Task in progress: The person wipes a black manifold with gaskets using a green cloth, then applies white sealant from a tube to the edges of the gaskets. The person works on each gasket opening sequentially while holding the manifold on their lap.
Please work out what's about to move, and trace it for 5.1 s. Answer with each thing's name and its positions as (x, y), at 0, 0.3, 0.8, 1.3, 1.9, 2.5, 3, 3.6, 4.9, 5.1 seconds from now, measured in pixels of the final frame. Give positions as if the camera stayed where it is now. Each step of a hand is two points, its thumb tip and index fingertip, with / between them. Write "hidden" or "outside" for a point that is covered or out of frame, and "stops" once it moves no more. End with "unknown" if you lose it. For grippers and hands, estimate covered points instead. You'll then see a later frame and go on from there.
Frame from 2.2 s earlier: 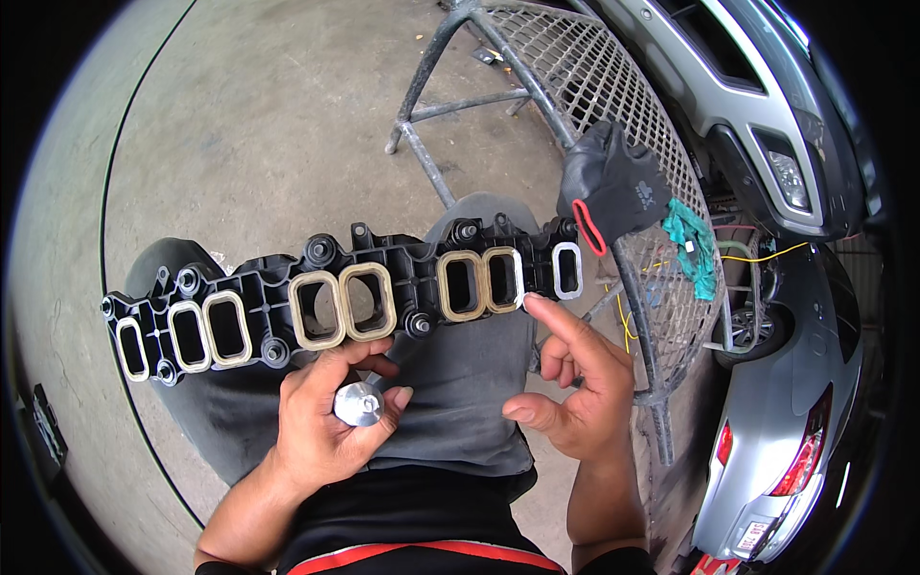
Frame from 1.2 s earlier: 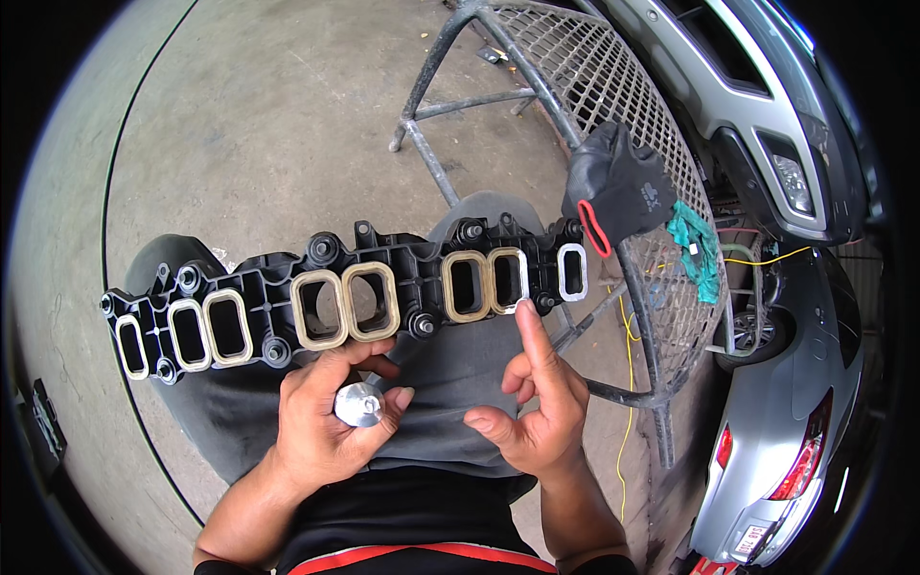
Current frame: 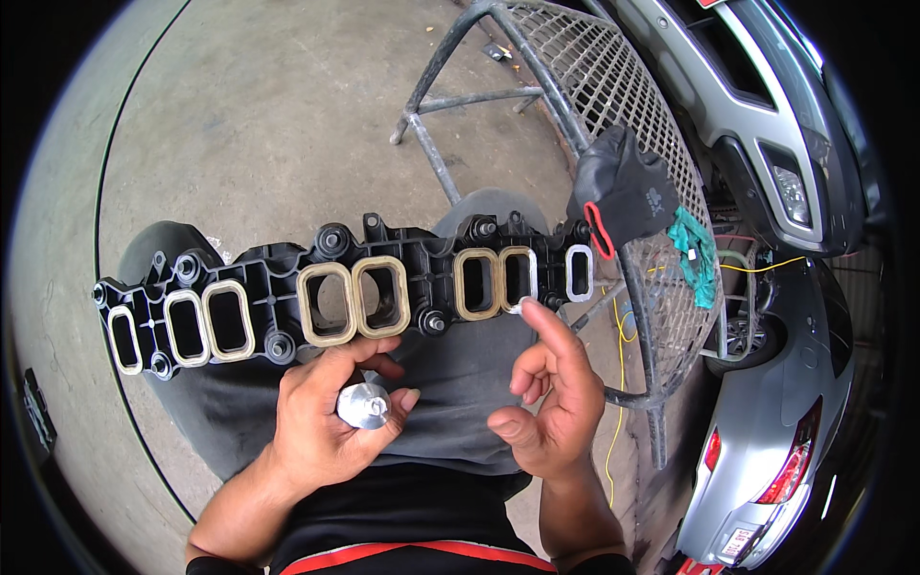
silver sealant tube: (362, 405) (362, 405) (368, 404) (368, 401) (393, 407) (391, 400) (371, 398) (372, 400) (360, 398) (361, 398)
left hand: (405, 397)/(391, 340) (404, 399)/(391, 343) (406, 400)/(393, 345) (404, 398)/(393, 344) (414, 411)/(382, 396) (409, 406)/(379, 392) (399, 391)/(368, 396) stops
right hand: (467, 429)/(525, 303) (462, 432)/(528, 308) (461, 366)/(517, 267) (461, 377)/(508, 289) (423, 528)/(424, 396) (419, 532)/(412, 408) (524, 440)/(551, 282) (473, 367)/(518, 268) (473, 373)/(519, 279) (468, 372)/(516, 282)

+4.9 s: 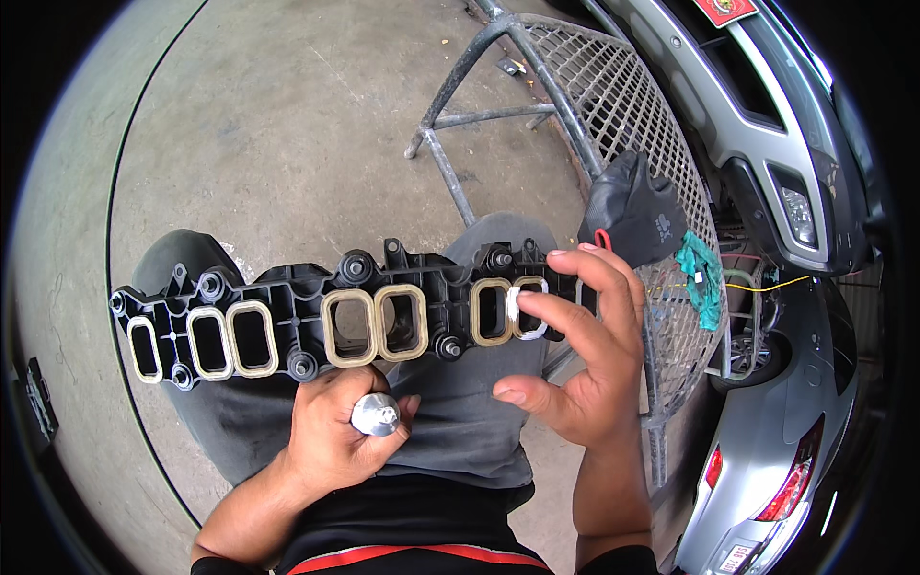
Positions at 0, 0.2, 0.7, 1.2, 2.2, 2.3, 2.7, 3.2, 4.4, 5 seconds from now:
right hand: (485, 396)/(531, 307) (480, 395)/(528, 310) (481, 404)/(529, 327) (487, 407)/(530, 335) (496, 406)/(535, 340) (500, 402)/(537, 338) (500, 409)/(537, 340) (482, 424)/(516, 330) (778, 502)/(779, 380) (780, 526)/(789, 391)

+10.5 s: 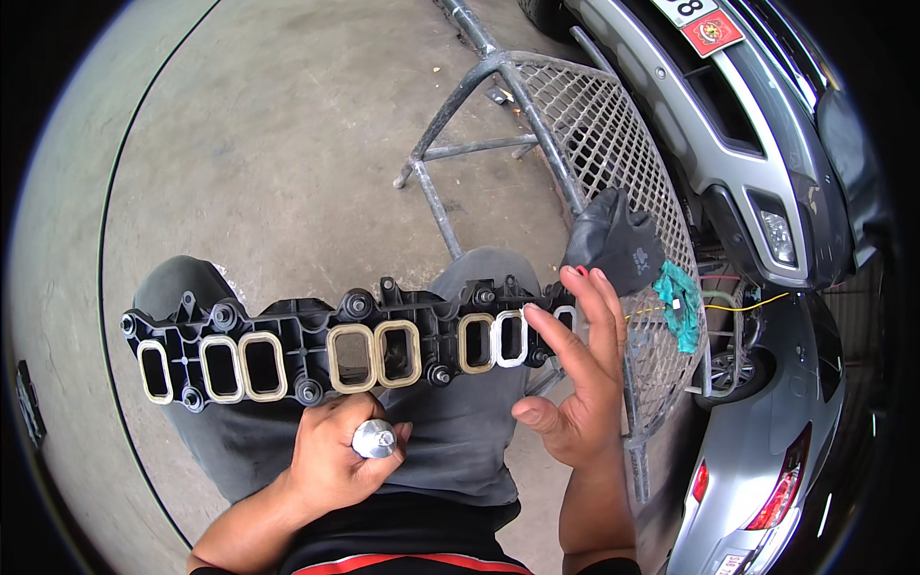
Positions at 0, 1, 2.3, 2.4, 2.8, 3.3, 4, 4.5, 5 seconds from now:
right hand: (498, 418)/(536, 314) (506, 403)/(530, 305) (479, 412)/(502, 314) (491, 416)/(505, 315) (501, 408)/(513, 319) (505, 424)/(524, 324) (486, 404)/(525, 323) (498, 413)/(536, 333) (500, 421)/(532, 341)

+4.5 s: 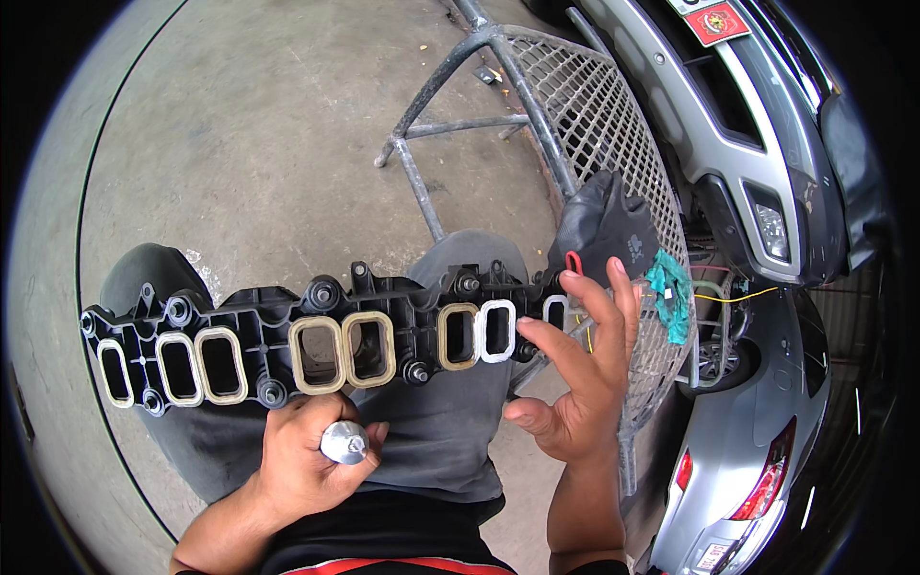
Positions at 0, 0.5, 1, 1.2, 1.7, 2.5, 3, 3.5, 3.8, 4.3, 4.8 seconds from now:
silver sealant tube: (344, 443) (343, 439) (343, 438) (344, 438) (347, 432) (348, 430) (347, 430) (347, 430) (349, 427) (372, 427) (369, 427)
left hand: (381, 433)/(349, 439) (379, 430)/(347, 436) (380, 432)/(347, 437) (380, 433)/(347, 438) (383, 429)/(350, 431) (384, 427)/(350, 428) (384, 428)/(350, 429) (383, 427)/(349, 429) (387, 426)/(352, 426) stops
right hand: (482, 418)/(523, 329) (484, 427)/(520, 336) (470, 416)/(500, 308) (463, 434)/(487, 324) (468, 460)/(483, 358) (446, 467)/(493, 353) (424, 465)/(471, 358) (424, 454)/(478, 355) (410, 446)/(473, 353) (411, 561)/(399, 425) (412, 560)/(404, 446)

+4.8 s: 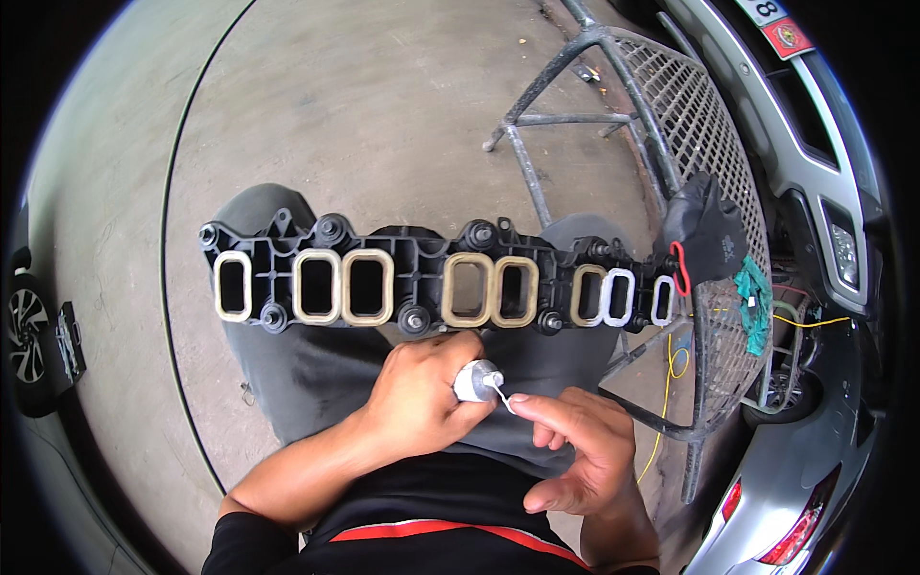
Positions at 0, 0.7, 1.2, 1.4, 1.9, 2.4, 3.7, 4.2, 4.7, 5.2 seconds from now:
right hand: (505, 510)/(520, 394) (555, 385)/(607, 286) (530, 376)/(589, 287) (535, 377)/(593, 292) (541, 367)/(594, 285) (539, 357)/(589, 293) (537, 375)/(587, 314) (544, 401)/(599, 330) (541, 378)/(592, 325) (547, 387)/(605, 314)

